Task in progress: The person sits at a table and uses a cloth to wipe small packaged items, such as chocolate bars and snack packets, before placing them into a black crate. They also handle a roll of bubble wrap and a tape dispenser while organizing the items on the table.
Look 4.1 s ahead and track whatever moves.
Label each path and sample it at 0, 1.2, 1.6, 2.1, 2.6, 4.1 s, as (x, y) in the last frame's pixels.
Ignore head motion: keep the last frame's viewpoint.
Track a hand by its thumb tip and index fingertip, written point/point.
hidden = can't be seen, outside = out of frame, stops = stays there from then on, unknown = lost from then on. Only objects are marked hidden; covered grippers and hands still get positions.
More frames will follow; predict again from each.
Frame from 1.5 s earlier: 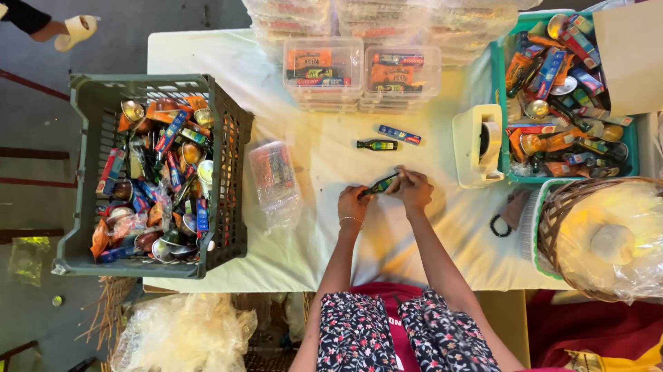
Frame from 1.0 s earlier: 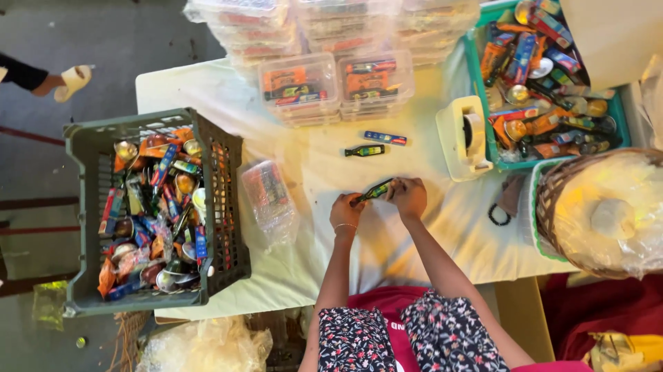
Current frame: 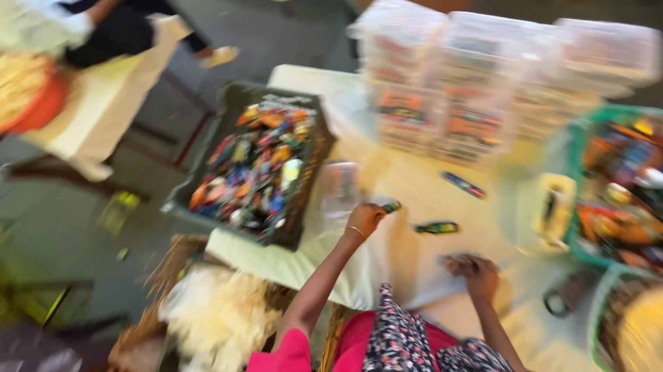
brown wiping cloth: (459, 266) (456, 268) (463, 266) (462, 259) (452, 264) (450, 248)
orange snack packet: hidden (285, 127) (260, 113) (250, 148) (405, 220) (412, 196)
left hand: (380, 216)/(379, 214) (297, 128)/(279, 117) (264, 108)/(256, 105) (232, 139)/(244, 133) (395, 191)/(414, 181) (411, 237)/(409, 233)
right hand: (463, 261)/(468, 256) (460, 264)/(465, 262) (471, 266)/(471, 262) (466, 255)/(469, 255) (456, 263)/(460, 256) (453, 242)/(454, 234)

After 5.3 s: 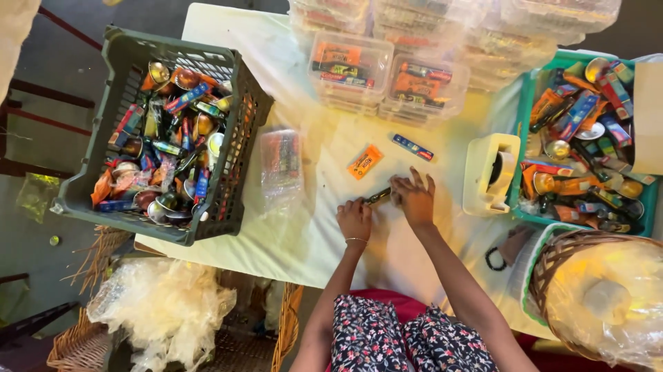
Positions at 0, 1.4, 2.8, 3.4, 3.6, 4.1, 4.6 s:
dark green bottle-shaped packet: (379, 195) (368, 205) (378, 200) stops
brown wiping cloth: (399, 190) (381, 209) (433, 267) stops
left hand: (366, 205)/(363, 198) (365, 210)/(363, 201) (244, 220)/(248, 216) (265, 194)/(262, 198) (271, 195)/(267, 198) (276, 189)/(270, 184) (309, 195)/(298, 183)
right hand: (398, 193)/(392, 181) (380, 207)/(373, 201) (470, 231)/(466, 230) (478, 217)/(475, 220) (476, 222)/(472, 225) (478, 243)/(471, 241) (457, 253)/(452, 252)

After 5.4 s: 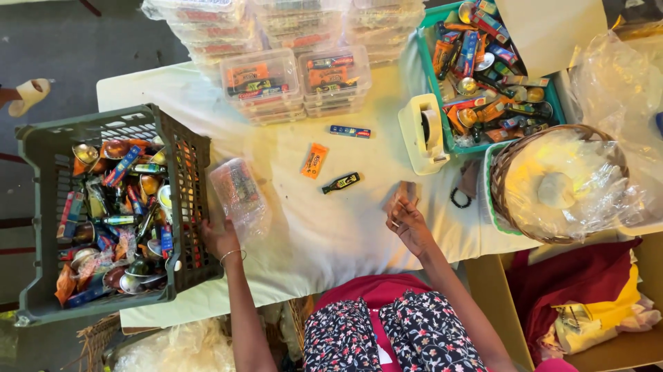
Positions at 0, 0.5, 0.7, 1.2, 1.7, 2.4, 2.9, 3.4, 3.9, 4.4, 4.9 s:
dark green bottle-shaped packet: (341, 183) (341, 183) (341, 183) (335, 180) (323, 157) stops
bubble-wrapped clear plastic box: (237, 193) (240, 191) (246, 188) (271, 202) (337, 184) (343, 179) (349, 188) (345, 184) (346, 177) stops
left hand: (229, 217)/(204, 219) (254, 203)/(228, 206) (254, 197)/(242, 202) (255, 205)/(263, 203) (327, 186)/(338, 201) (353, 209)/(322, 166) (330, 160)/(323, 137) (108, 150)/(17, 200) (343, 179)/(332, 167) (347, 174)/(337, 166) (343, 171)/(337, 168)
right hand: (397, 211)/(398, 198) (396, 214)/(398, 195) (394, 216)/(397, 194) (353, 189)/(347, 170) (369, 207)/(355, 169) (376, 206)/(360, 163) (382, 208)/(351, 171) (380, 211)/(353, 172) (379, 209)/(354, 171) (385, 212)/(359, 177) (376, 204)/(348, 175)

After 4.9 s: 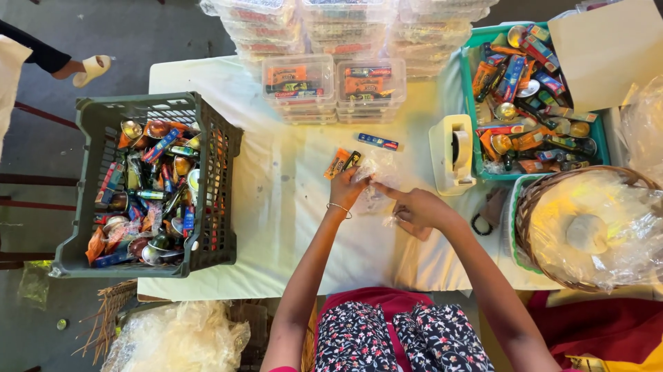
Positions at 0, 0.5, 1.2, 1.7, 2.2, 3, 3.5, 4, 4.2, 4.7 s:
bubble-wrapped clear plastic box: (375, 182) (375, 184) (377, 183) (373, 186) (369, 183) (376, 193) stops
left hand: (371, 178)/(365, 174) (368, 168)/(356, 154) (358, 176)/(358, 166) (370, 183)/(363, 163) (365, 181)/(362, 168) (373, 194)/(367, 180) stops
right hand: (400, 215)/(376, 182) (406, 214)/(374, 181) (402, 216)/(371, 180) (407, 214)/(375, 189) (461, 213)/(458, 208) (462, 169)/(458, 159) (493, 170)/(490, 161) (485, 161)/(486, 153) (419, 178)/(421, 167) (480, 176)/(476, 162)

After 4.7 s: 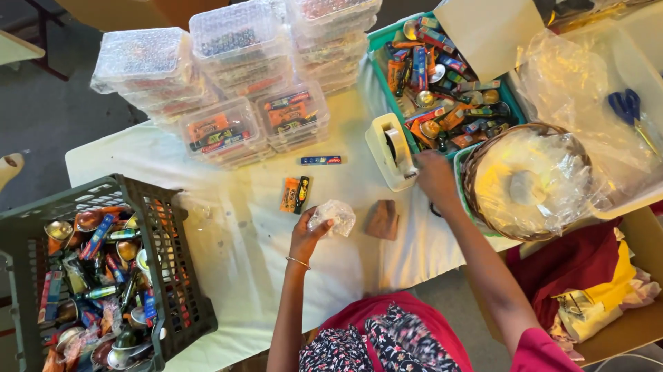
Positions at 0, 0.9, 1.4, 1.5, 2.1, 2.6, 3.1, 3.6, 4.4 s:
bubble-wrapped clear plastic box: (333, 219) (333, 216) (336, 209) (334, 213) (334, 211) (333, 210) (325, 216) (322, 215) (318, 209)
right hand: (420, 169)/(413, 157) (412, 155)/(405, 144) (321, 257)/(297, 239) (335, 265)/(307, 254) (343, 221)/(335, 194) (336, 206)/(335, 197) (342, 211)/(326, 207) (343, 222)/(327, 216) (417, 147)/(415, 139)

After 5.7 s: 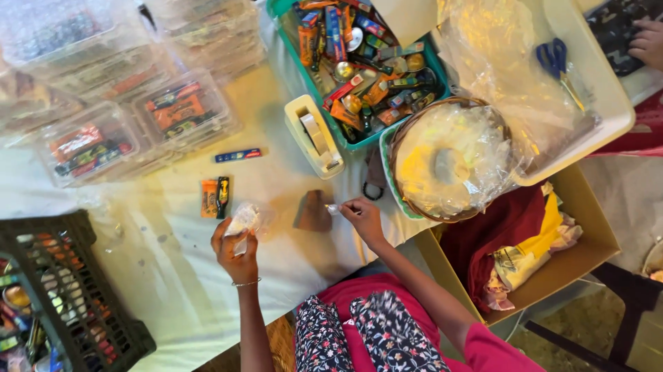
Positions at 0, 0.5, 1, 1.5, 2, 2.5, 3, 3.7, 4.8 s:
bubble-wrapped clear plastic box: (246, 224) (244, 232) (238, 237) (240, 237) (247, 234) (249, 234) (247, 241) (290, 226) (261, 90)
strip of clear tape: (333, 209) (50, 348) hidden hidden hidden hidden hidden hidden hidden
left hand: (252, 235)/(246, 235) (253, 241)/(249, 241) (249, 244)/(243, 244) (248, 245)/(243, 243) (255, 243)/(248, 241) (255, 252)/(249, 245) (260, 247)/(248, 247) (304, 268)/(269, 255) (222, 282)/(206, 278)
right hand: (341, 208)/(342, 208) (91, 345)/(76, 338) (357, 163)/(352, 164) (363, 154)/(361, 160) (313, 210)/(313, 211) (258, 236)/(267, 235) (287, 214)/(284, 216) (300, 209)/(303, 184) (268, 75)/(290, 78)

